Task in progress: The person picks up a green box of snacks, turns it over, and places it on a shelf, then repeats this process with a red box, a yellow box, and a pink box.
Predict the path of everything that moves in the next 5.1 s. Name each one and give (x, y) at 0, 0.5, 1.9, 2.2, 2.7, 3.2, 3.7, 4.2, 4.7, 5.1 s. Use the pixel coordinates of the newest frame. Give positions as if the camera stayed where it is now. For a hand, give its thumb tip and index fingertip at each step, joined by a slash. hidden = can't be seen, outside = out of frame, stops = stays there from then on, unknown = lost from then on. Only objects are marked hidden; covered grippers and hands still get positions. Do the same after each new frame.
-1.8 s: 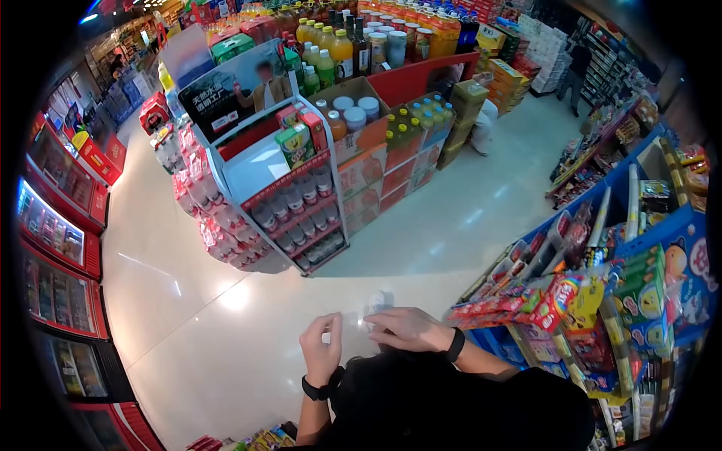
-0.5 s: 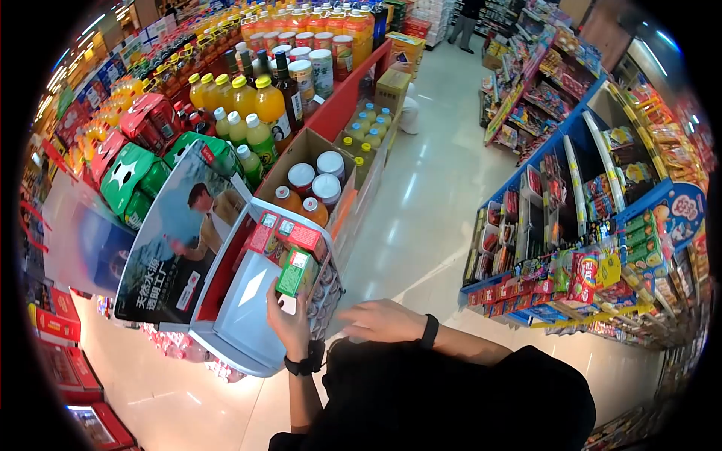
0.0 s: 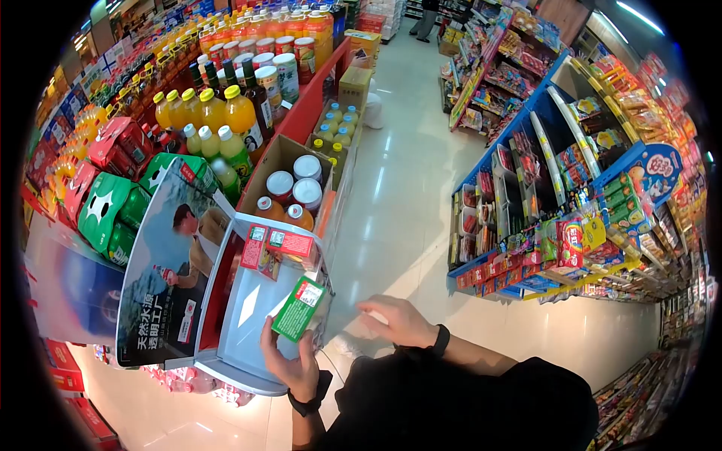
green SpongeBob snack box: (299, 309) (476, 326) (631, 302) (637, 287) (654, 237) (645, 233) stops
left hand: (302, 334)/(264, 316) (446, 333)/(424, 294) (613, 309)/(619, 296) (624, 293)/(631, 278) (647, 257)/(652, 238) (641, 255)/(645, 237) (639, 254)/(644, 238) (634, 271)/(638, 260) (569, 331)/(568, 330) (500, 373)/(500, 372)
right hand: (363, 322)/(359, 307) (471, 338)/(478, 307) (620, 321)/(631, 312) (621, 305)/(631, 296) (656, 258)/(660, 248) (647, 256)/(649, 247) (643, 254)/(645, 243) (646, 268)/(651, 259) (582, 328)/(577, 324) (536, 361)/(528, 357)

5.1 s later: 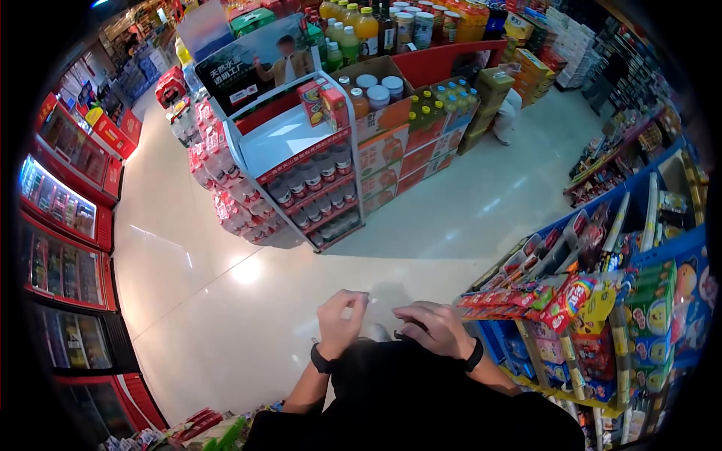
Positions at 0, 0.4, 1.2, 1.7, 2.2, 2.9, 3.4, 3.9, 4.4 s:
red SpongeBob snack box: (311, 103) (311, 103) (311, 103) (308, 96) (298, 98) (470, 299) (501, 428) (557, 433) (583, 434)
left hand: (362, 296)/(364, 297) (341, 225)/(345, 222) (309, 122)/(305, 118) (300, 103)/(289, 95) (284, 99)/(274, 89) (466, 294)/(483, 264) (503, 424)/(523, 417) (555, 426)/(574, 416) (577, 424)/(604, 410)
right hand: (402, 327)/(398, 312) (377, 214)/(373, 207) (343, 76)/(342, 73) (307, 69)/(311, 65) (311, 66)/(316, 60) (458, 335)/(505, 334) (485, 448)/outside (539, 446)/outside (570, 439)/(585, 443)

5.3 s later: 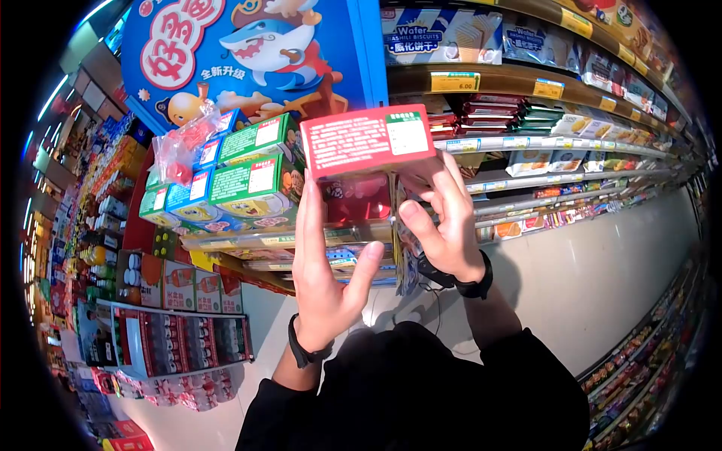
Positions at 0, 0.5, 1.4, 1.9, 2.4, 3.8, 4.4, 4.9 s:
red SpongeBob snack box: (369, 144) (356, 136) (335, 140) (336, 145) (336, 145) hidden hidden hidden
left hand: (366, 242)/(313, 179) (382, 230)/(311, 171) (397, 237)/(355, 181) (344, 312)/(342, 300) (279, 352)/(279, 348) (193, 413)/(193, 411) (189, 399)/(190, 399) (191, 384)/(191, 385)
right hand: (400, 205)/(410, 143) (403, 176)/(403, 136) (376, 165)/(388, 119) (426, 194)/(434, 154) (310, 364)/(301, 355) (181, 396)/(183, 387) (174, 352)/(170, 347) (171, 337)/(167, 332)

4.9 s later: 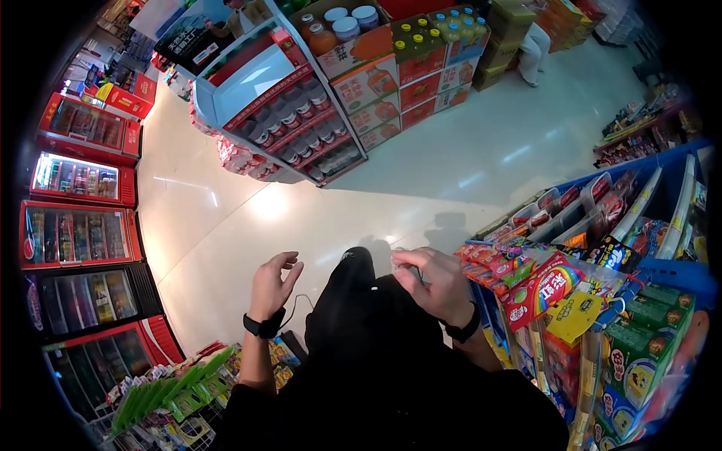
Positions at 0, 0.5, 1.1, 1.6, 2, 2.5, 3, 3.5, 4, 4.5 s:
left hand: (300, 265)/(295, 256) (292, 272)/(289, 267) (238, 211)/(239, 213) (224, 211)/(226, 213) (243, 181)/(244, 184) (264, 141)/(264, 144) (269, 107)/(269, 107) (266, 38)/(271, 39) (259, 41)/(271, 39) (266, 48)/(268, 36)
right hand: (393, 271)/(397, 255) (367, 270)/(370, 259) (288, 191)/(294, 180) (256, 167)/(261, 154) (274, 151)/(280, 140) (315, 87)/(320, 88) (298, 65)/(302, 62) (277, 63)/(284, 46) (268, 69)/(288, 42) (276, 58)/(291, 32)

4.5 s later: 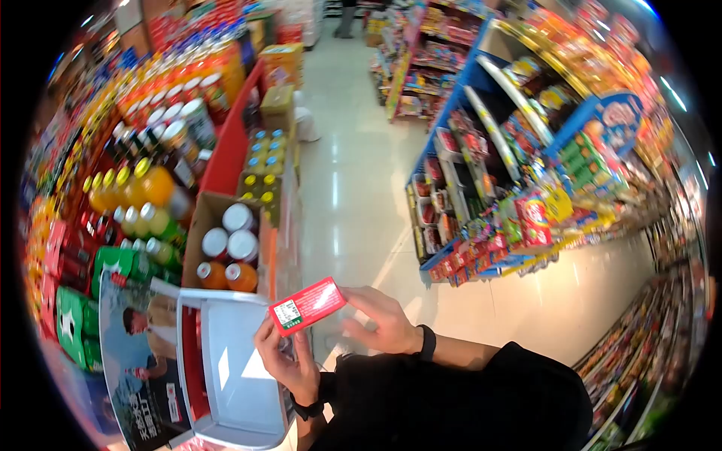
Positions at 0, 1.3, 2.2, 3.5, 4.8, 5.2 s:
red snack box with yellow fish: (308, 306) (588, 300) (626, 236) (623, 191) stops
left hand: (299, 330)/(282, 319) (586, 307)/(592, 294) (621, 248)/(623, 226) (623, 215)/(625, 197) (617, 229)/(617, 224) (582, 260)/(580, 262)
right hand: (345, 322)/(338, 289) (589, 320)/(598, 310) (627, 252)/(632, 242) (626, 211)/(626, 198) (621, 207)/(624, 196) (593, 252)/(593, 247)

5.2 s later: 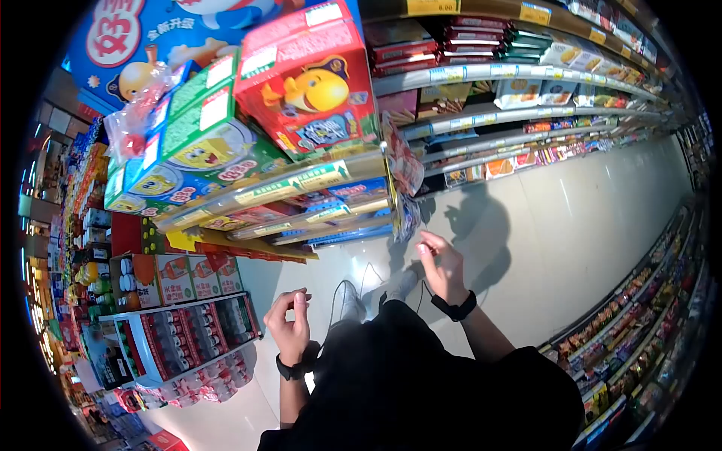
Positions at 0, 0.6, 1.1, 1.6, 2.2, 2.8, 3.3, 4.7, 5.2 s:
left hand: (301, 292)/(305, 292) outside (310, 374)/(309, 367) (352, 367)/(350, 359) (379, 368)/(356, 360) (377, 370)/(356, 359) (378, 368)/(357, 358) (276, 365)/(279, 358) (308, 379)/(309, 375)
right hand: (419, 246)/(422, 233) (368, 340)/(369, 330) (391, 353)/(404, 335) (369, 352)/(378, 328) (396, 347)/(390, 318) (392, 345)/(385, 321) (387, 344)/(384, 320) (320, 344)/(321, 325) (307, 324)/(309, 315)

